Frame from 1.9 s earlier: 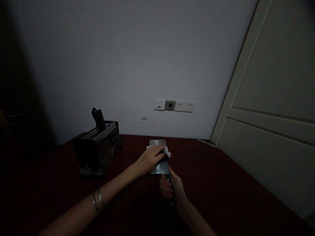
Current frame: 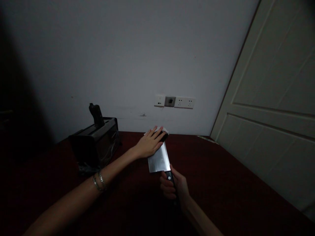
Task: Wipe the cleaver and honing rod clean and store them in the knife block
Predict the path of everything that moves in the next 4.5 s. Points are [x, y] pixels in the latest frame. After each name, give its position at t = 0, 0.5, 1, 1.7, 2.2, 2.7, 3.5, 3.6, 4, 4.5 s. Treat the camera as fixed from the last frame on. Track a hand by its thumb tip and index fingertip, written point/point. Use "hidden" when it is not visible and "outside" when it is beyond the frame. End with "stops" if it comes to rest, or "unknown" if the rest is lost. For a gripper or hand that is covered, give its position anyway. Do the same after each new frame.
black and white cloth: [159, 136] [164, 141] [161, 143] [158, 142] [156, 141] [158, 141] [164, 151] [167, 154] [169, 157] [170, 153]

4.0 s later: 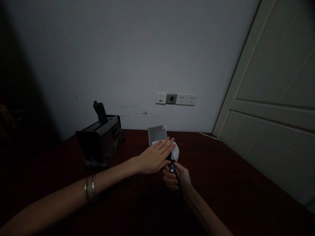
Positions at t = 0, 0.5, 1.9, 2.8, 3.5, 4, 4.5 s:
black and white cloth: [169, 151] [171, 147] [172, 148] [164, 142] [168, 147] [166, 147] [163, 142]
left hand: [170, 160]/[175, 143] [172, 154]/[176, 139] [173, 156]/[177, 140] [166, 152]/[170, 139] [169, 155]/[173, 140] [166, 157]/[172, 143] [164, 151]/[168, 137]

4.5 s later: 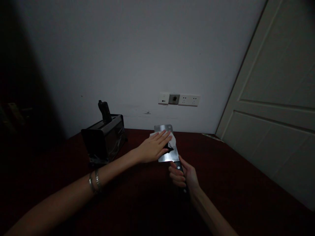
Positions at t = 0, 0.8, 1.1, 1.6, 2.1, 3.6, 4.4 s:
steel cleaver with black handle: [170, 156] [164, 161] [168, 157] [167, 157] [167, 158] [170, 156] [168, 155]
black and white cloth: [166, 141] [164, 134] [172, 145] [171, 148] [167, 139] [167, 147] [175, 153]
left hand: [167, 150]/[171, 136] [169, 143]/[170, 131] [174, 154]/[175, 137] [171, 160]/[175, 141] [169, 147]/[170, 132] [168, 160]/[173, 143] [178, 160]/[180, 143]

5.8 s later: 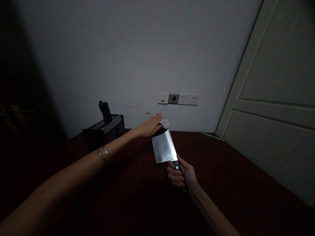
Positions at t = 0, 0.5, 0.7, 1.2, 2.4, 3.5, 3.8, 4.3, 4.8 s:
steel cleaver with black handle: [168, 154] [169, 153] [171, 154] [169, 153] [166, 156] [171, 149] [168, 148] [165, 143] [158, 143]
black and white cloth: [161, 127] [162, 134] [164, 143] [167, 150] [160, 130] [149, 167] [139, 181] stops
left hand: [162, 127]/[163, 118] [164, 136]/[166, 125] [167, 146]/[170, 133] [170, 158]/[175, 141] [164, 129]/[165, 119] [156, 162]/[155, 159] [149, 150]/[150, 158] [149, 153]/[155, 165] [153, 152]/[160, 159]
right hand: [176, 156]/[175, 168] [177, 155]/[177, 166] [178, 154]/[178, 165] [178, 154]/[176, 166] [173, 157]/[173, 168] [177, 149]/[174, 160] [172, 146]/[169, 158] [168, 145]/[163, 154] [156, 150]/[152, 157]

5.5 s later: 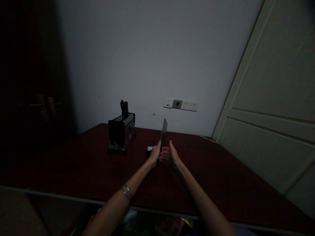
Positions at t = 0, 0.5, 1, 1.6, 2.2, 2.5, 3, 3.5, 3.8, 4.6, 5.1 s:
black and white cloth: [151, 153] hidden hidden [175, 143] [164, 129] [168, 119] [172, 117] [173, 118] [163, 128] [164, 124] [168, 130]
left hand: [160, 140]/[163, 150] [153, 139]/[157, 146] [151, 138]/[153, 145] [153, 138]/[154, 146] [157, 140]/[158, 150] stops
right hand: [170, 142]/[160, 151] [158, 154]/[155, 149] unknown

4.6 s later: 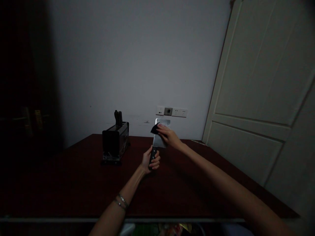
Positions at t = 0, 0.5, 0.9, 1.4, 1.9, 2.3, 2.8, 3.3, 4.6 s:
black and white cloth: [158, 131] [162, 137] [162, 130] [161, 133] [156, 139] [164, 126] [166, 126] [159, 137] [164, 132]
left hand: [153, 146]/[155, 157] [153, 146]/[155, 157] [153, 146]/[154, 156] [156, 148]/[158, 159] [154, 147]/[156, 158] [154, 147]/[156, 158] [154, 147]/[155, 158] [153, 147]/[155, 157] [153, 146]/[161, 154]
right hand: [159, 134]/[155, 130] [167, 142]/[161, 137] [164, 136]/[159, 133] [164, 136]/[158, 132] [160, 140]/[155, 137] [165, 130]/[161, 126] [167, 130]/[162, 127] [163, 141]/[156, 138] [170, 133]/[166, 129]

